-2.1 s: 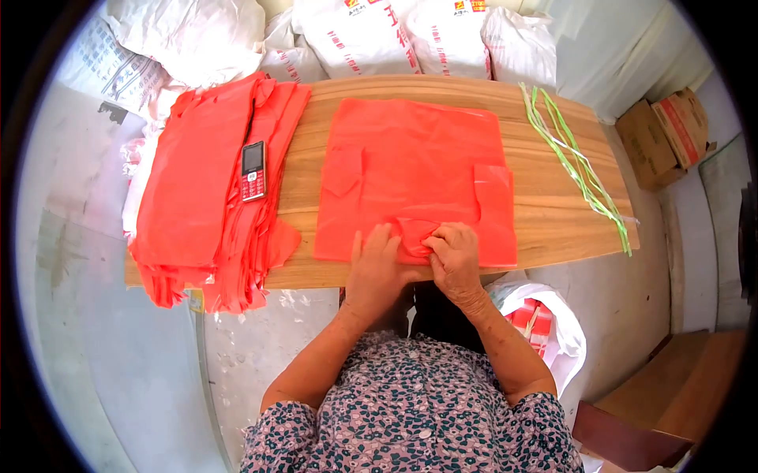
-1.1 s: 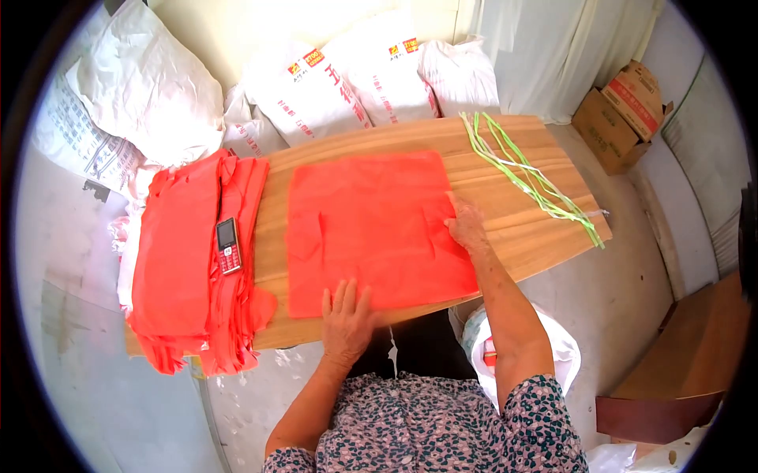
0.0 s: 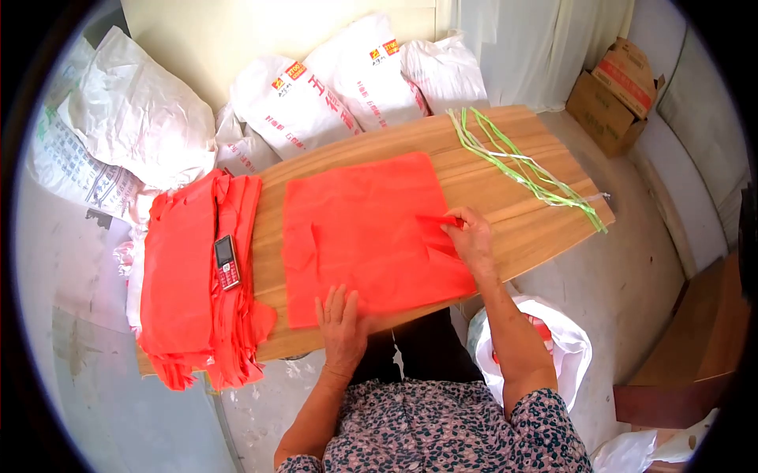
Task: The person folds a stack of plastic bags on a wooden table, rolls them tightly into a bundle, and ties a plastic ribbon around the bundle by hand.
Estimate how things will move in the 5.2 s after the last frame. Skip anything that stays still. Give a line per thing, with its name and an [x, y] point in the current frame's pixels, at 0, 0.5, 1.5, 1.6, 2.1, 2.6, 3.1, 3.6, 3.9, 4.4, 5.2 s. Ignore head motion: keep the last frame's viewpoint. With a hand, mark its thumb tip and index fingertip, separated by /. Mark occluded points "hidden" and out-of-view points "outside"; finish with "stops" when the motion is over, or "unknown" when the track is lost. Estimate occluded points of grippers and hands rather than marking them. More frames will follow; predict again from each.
stack of red plastic bags: [373, 238] [379, 240] [379, 240] [377, 239] [376, 237] [370, 240] [358, 240] [353, 242] [348, 241] [336, 243] [340, 239]
left hand: [368, 314]/[354, 293] [410, 276]/[412, 274] [390, 270]/[381, 251] [387, 278]/[377, 257] [386, 279]/[376, 253] [389, 279]/[382, 266] [385, 280]/[377, 271] [398, 310]/[389, 280] [395, 313]/[390, 281] [388, 310]/[385, 280] [388, 311]/[387, 286]
right hand: [442, 228]/[447, 216] [428, 304]/[424, 294] [461, 274]/[457, 257] [463, 273]/[459, 262] [468, 276]/[466, 270] [419, 284]/[411, 273] [404, 286]/[401, 272] [398, 285]/[395, 270] [317, 305]/[305, 292] [307, 249]/[296, 236] [303, 239]/[288, 220]

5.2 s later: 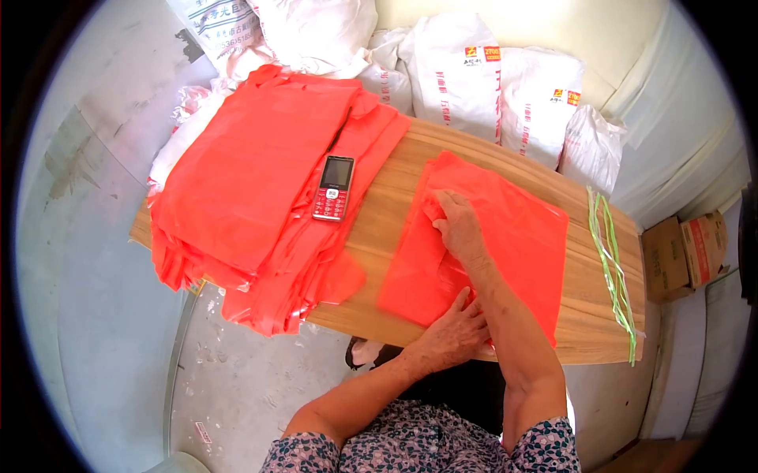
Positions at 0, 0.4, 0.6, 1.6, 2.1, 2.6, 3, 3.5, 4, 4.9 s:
stack of red plastic bags: [483, 251] [487, 252] [488, 253] [507, 270] stops
left hand: [487, 344]/[497, 321] [483, 342]/[494, 320] [485, 342]/[499, 318] [409, 279]/[422, 263] [427, 298]/[440, 290] [441, 319]/[447, 311] [440, 323]/[453, 308] [427, 325]/[456, 309] [430, 330]/[455, 305] [422, 323]/[449, 301]
right hand: [436, 220]/[436, 192] [437, 221]/[441, 204] [438, 215]/[441, 200] [488, 306]/[486, 302] [480, 329]/[481, 323] [523, 332]/[523, 319] [514, 348]/[523, 326] [511, 353]/[513, 326] [521, 362]/[520, 327] [531, 358]/[525, 330]

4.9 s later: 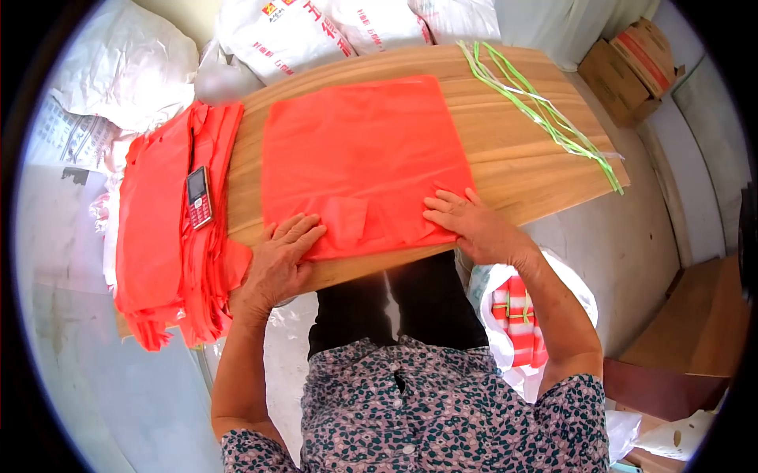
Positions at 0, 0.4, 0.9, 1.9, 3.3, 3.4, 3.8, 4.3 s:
stack of red plastic bags: [362, 164] [365, 164] [361, 161] [365, 168] [363, 172] [363, 174] [365, 178] [363, 182]
left hand: [305, 262]/[319, 227] [306, 262]/[320, 227] [327, 263]/[317, 223] [312, 221]/[323, 199] [337, 199]/[333, 196] [338, 200]/[334, 197] [342, 202]/[335, 202] [347, 205]/[337, 205]
right hand: [462, 238]/[427, 213] [445, 241]/[423, 214] [433, 232]/[420, 210] [430, 194]/[408, 177] [388, 192]/[396, 186] [385, 191]/[392, 185] [382, 199]/[393, 198] [376, 202]/[390, 198]

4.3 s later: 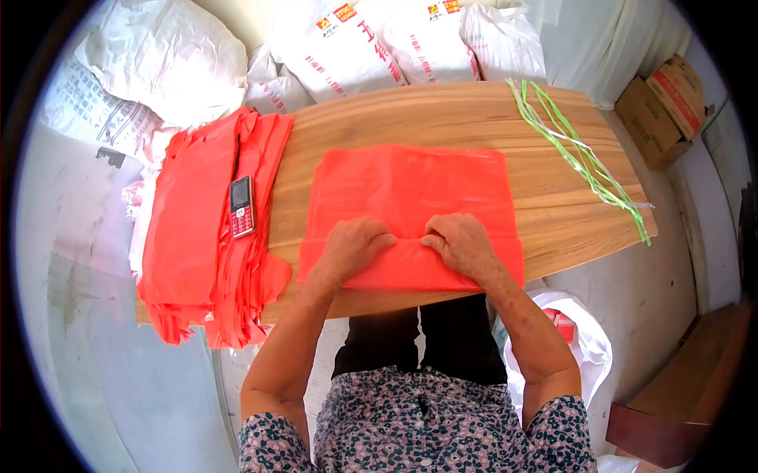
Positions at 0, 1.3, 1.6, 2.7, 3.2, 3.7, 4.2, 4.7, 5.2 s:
stack of red plastic bags: [411, 218] [412, 220] [415, 222] [421, 220] [420, 214] [394, 239] [390, 240] [385, 240] [379, 240]
left hand: [393, 239]/[383, 236] [413, 304]/[409, 249] [412, 303]/[410, 249] [330, 269]/[334, 237] [329, 217]/[320, 204] [294, 256]/[292, 255] [349, 270]/[342, 248] [325, 269]/[315, 254] [307, 269]/[300, 261]
right hand: [422, 239]/[435, 236] [428, 246]/[432, 244] [430, 287]/[433, 249] [506, 274]/[504, 253] [506, 232]/[519, 222] [495, 238]/[506, 225] [487, 241]/[487, 231] [473, 251]/[467, 244] [344, 211]/[341, 185]

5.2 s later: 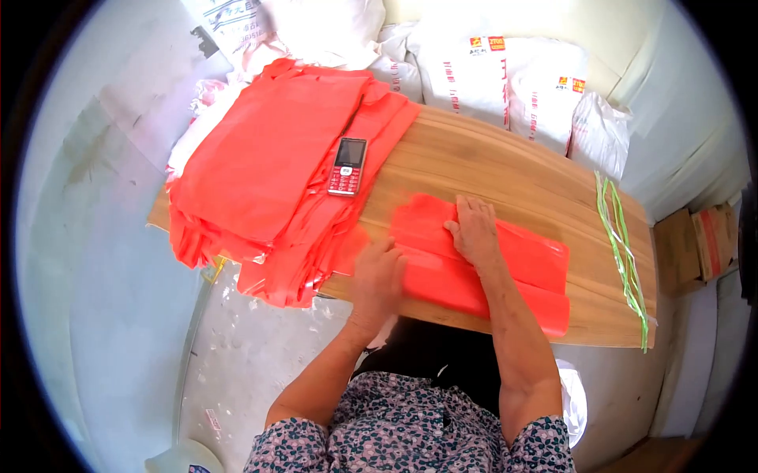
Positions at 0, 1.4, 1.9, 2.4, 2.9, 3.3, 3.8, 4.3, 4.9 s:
stack of red plastic bags: [476, 263] [466, 269] [466, 269] [462, 271] [472, 274] [482, 275] [478, 275] [484, 278] [484, 284]
left hand: [403, 259]/[397, 248] [399, 217]/[397, 212] [409, 210]/[411, 212] [400, 206]/[400, 207] [422, 265]/[415, 224] [412, 245]/[410, 231] [406, 256]/[416, 249] [408, 251]/[414, 242] [401, 244]/[405, 238]
right hand: [447, 222]/[457, 198] [454, 230]/[455, 218] [451, 229]/[454, 217] [438, 233]/[440, 222] [442, 231]/[445, 221] [441, 236]/[442, 225] [490, 259]/[488, 231] [534, 298]/[543, 279] [546, 272]/[552, 260]

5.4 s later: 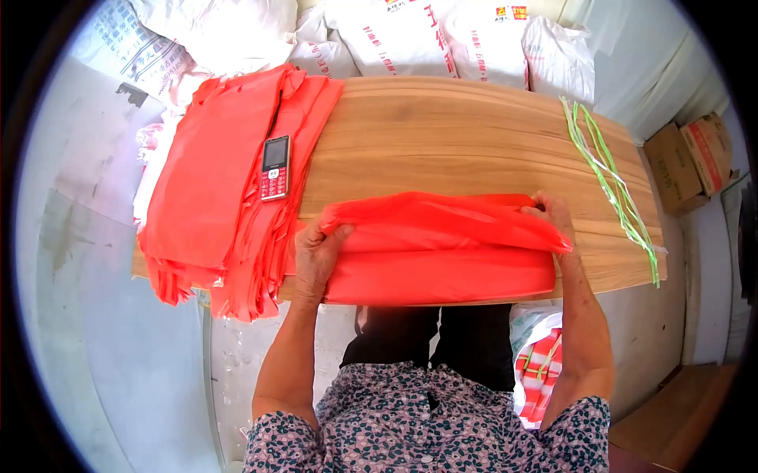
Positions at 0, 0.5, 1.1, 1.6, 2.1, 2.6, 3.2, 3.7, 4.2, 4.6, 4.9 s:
stack of red plastic bags: [441, 247] [439, 245] [448, 246] [453, 241] [452, 238] [449, 235] [454, 215] [454, 217] [452, 229] stops
left hand: [350, 228]/[349, 216] [359, 226]/[362, 216] [364, 225]/[366, 219] [365, 220]/[361, 218] [378, 254]/[370, 221] [366, 297]/[388, 253] [363, 224]/[345, 186] [357, 211]/[346, 184] [360, 204]/[360, 192] [361, 196]/[353, 187] [424, 209]/[416, 191]
right hand: [522, 210]/[526, 208] [525, 210]/[529, 208] [529, 206]/[536, 204] [544, 195]/[544, 190] [505, 290]/[514, 248] [527, 282]/[512, 244] [534, 224]/[542, 199] [537, 212]/[541, 206] [539, 217]/[550, 222] stops

